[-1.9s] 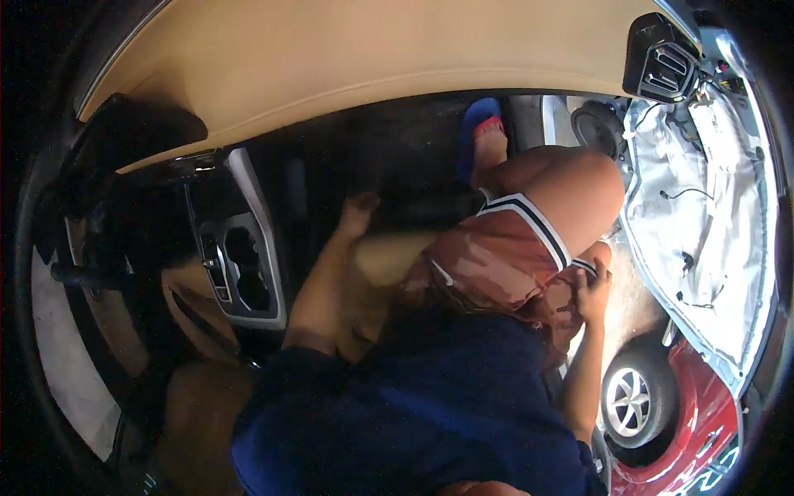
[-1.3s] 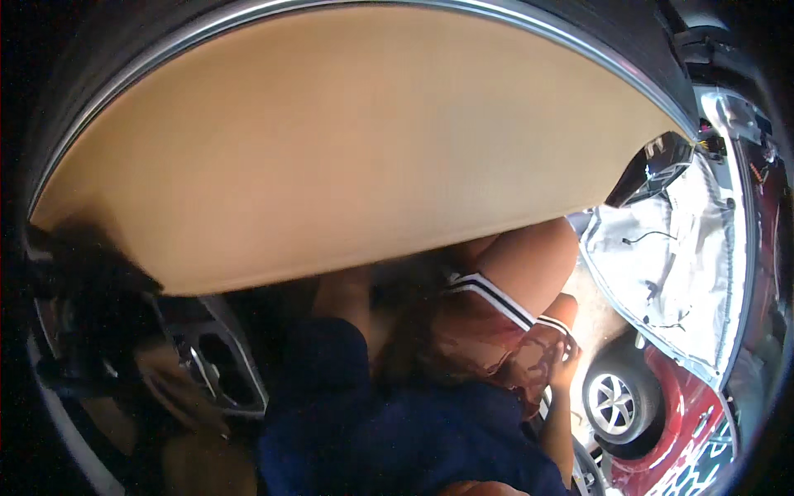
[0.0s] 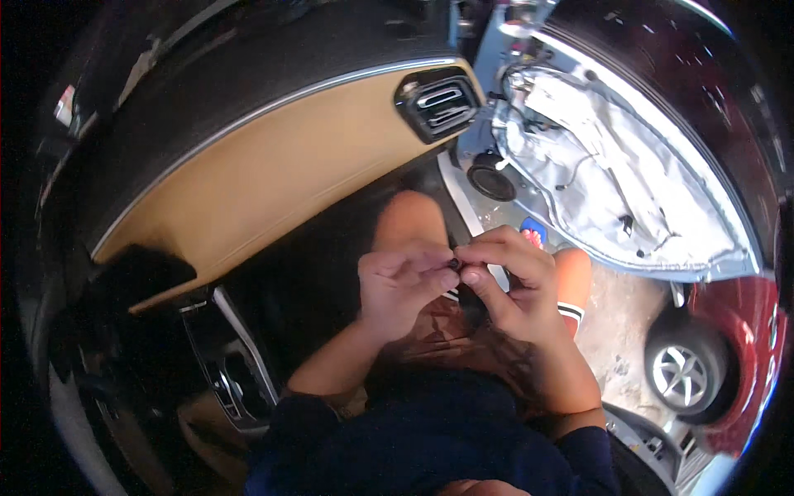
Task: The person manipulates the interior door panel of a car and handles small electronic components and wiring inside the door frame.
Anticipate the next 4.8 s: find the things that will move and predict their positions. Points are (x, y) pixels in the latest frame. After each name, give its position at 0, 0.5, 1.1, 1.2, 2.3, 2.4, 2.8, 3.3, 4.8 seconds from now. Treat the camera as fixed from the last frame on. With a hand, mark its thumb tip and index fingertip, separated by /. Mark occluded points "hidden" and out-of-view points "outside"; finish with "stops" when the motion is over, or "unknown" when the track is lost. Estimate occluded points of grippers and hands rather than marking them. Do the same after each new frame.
wire harness with connectors: hidden (510, 3) (510, 3) (510, 3) (510, 3) (510, 3) (510, 3) (510, 3) (522, 38)
small metal nut: (454, 264) (539, 254) (573, 237) (574, 234) (521, 176) (519, 176) (499, 179) (470, 192) hidden
left hand: (448, 282)/(446, 260) (525, 261)/(542, 244) (558, 241)/(567, 226) (559, 238)/(569, 224) (512, 178)/(519, 180) (509, 177)/(515, 179) (488, 184)/(493, 178) (459, 200)/(463, 196) (515, 56)/(507, 53)
right hand: (468, 273)/(464, 253) (544, 266)/(554, 254) (583, 243)/(591, 237) (581, 239)/(589, 235) (531, 182)/(536, 174) (527, 181)/(533, 175) (511, 187)/(520, 183) (478, 199)/(485, 192) (461, 177)/(463, 176)

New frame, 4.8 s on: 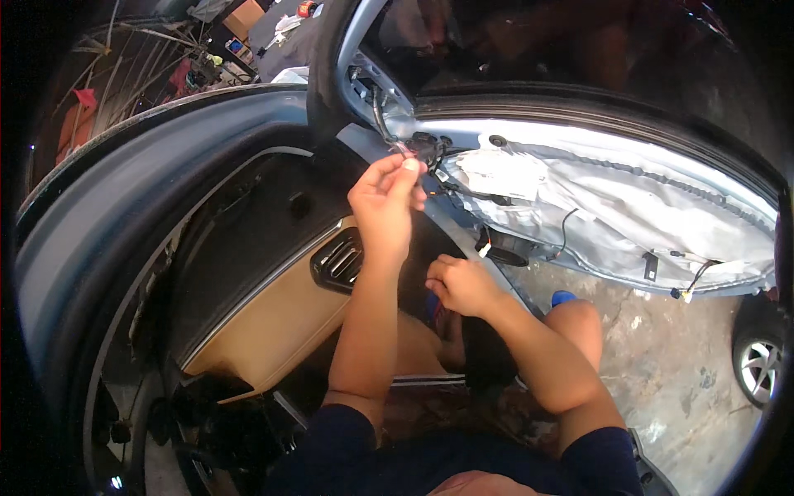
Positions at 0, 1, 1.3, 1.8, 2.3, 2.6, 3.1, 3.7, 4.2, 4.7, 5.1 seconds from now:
wire harness with connectors: (399, 146) (377, 138) (383, 138) (388, 141) (390, 140) (389, 137) (393, 137) (380, 143) (382, 139) (372, 137) (375, 137)
small metal nut: hidden (357, 148) (361, 148) (369, 149) (369, 147) (371, 146) (380, 143) (376, 148) (372, 144) hidden hidden
left hand: (409, 166)/(406, 162) (373, 138)/(384, 137) (377, 135)/(383, 142) (389, 142)/(391, 138) (386, 143)/(395, 131) (387, 140)/(391, 125) (391, 140)/(398, 126) (391, 133)/(388, 139) (389, 132)/(388, 139) (383, 130)/(388, 143) (387, 130)/(390, 146)
right hand: (433, 286)/(437, 282) (440, 295)/(446, 288) (440, 294)/(446, 288) (439, 293)/(445, 287) (440, 294)/(444, 288) (439, 296)/(444, 290) (441, 298)/(446, 292) (445, 297)/(449, 289) stops

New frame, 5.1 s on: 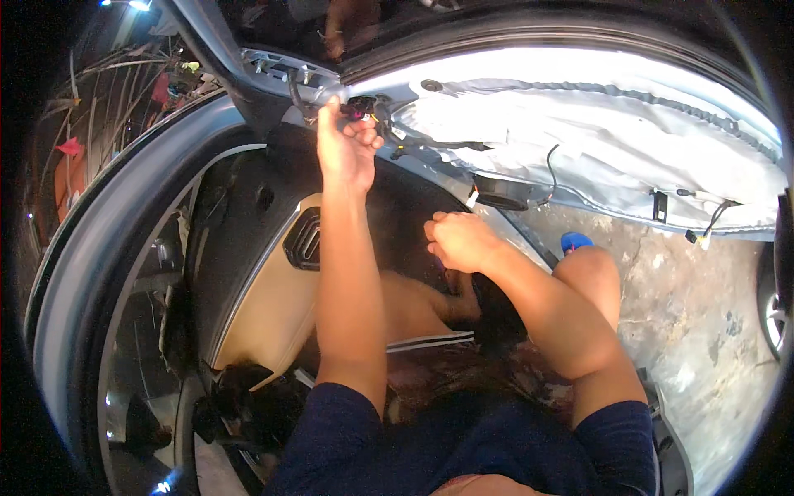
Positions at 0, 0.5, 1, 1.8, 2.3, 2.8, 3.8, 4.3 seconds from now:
wire harness with connectors: (316, 113) (328, 115) (333, 111) (333, 117) (336, 111) (332, 113) (327, 113) (331, 121)
left hand: (331, 102)/(343, 115) (330, 122)/(303, 119) (341, 124)/(335, 124) (309, 120)/(310, 113) (323, 133)/(319, 138) (334, 136)/(319, 126) (328, 118)/(337, 115) (340, 124)/(335, 113)
right hand: (436, 251)/(440, 241) (445, 250)/(450, 242) (447, 250)/(452, 242) (446, 249)/(452, 241) stops

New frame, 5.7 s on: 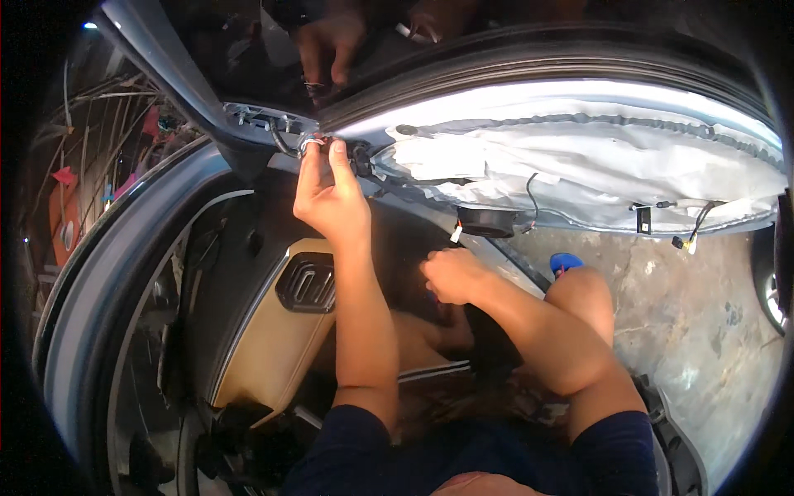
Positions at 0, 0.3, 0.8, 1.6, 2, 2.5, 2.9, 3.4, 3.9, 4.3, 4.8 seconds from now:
left hand: (337, 148)/(314, 141) (330, 158)/(316, 143) (325, 156)/(322, 138) (332, 151)/(327, 147) (327, 152)/(342, 158) (317, 154)/(354, 159) (323, 149)/(350, 154) (328, 182)/(347, 174) (375, 196)/(356, 186) (348, 168)/(346, 153) (359, 165)/(345, 149)

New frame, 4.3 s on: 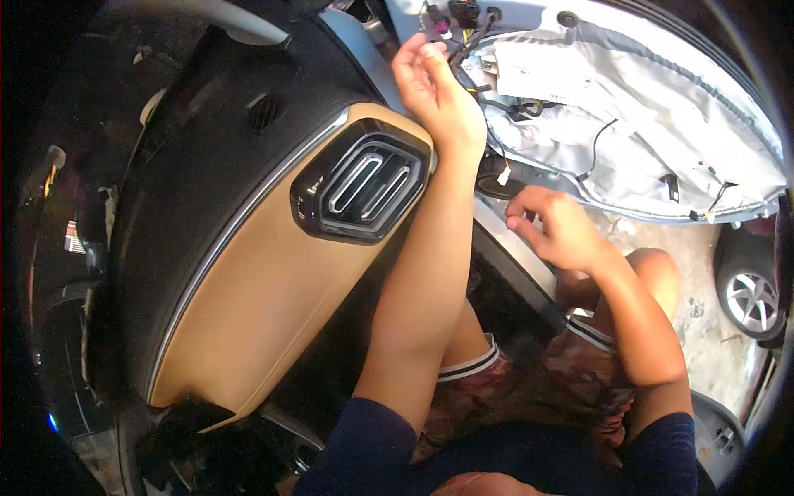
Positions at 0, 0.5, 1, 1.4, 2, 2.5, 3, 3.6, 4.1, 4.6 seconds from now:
wire harness with connectors: (440, 15) (440, 15) (449, 12) outside (432, 4) (427, 9) (424, 6) (434, 9) stops
left hand: (426, 51)/(419, 39) (455, 45)/(433, 27) (419, 25)/(416, 21) outside outside outside outside outside outside (441, 22)/(439, 19)
right hand: (515, 227)/(518, 222) (501, 54)/(488, 33) (466, 4)/outside (498, 81)/(497, 52) (522, 119)/(520, 98) (516, 123)/(514, 101) (509, 123)/(506, 103) (492, 140)/(488, 120) (478, 165)/(475, 145) (487, 171)/(484, 151)

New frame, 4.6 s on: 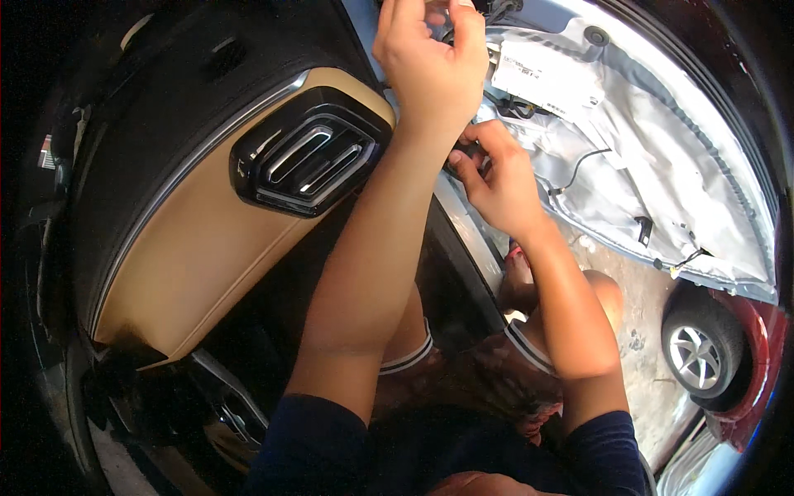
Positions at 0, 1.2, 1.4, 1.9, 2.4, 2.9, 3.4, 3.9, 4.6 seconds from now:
right hand: (459, 161)/(461, 140) (443, 161)/(443, 142) (445, 160)/(444, 141) (453, 161)/(453, 144) (454, 167)/(453, 151) (465, 171)/(463, 158) (461, 175)/(460, 159) unknown

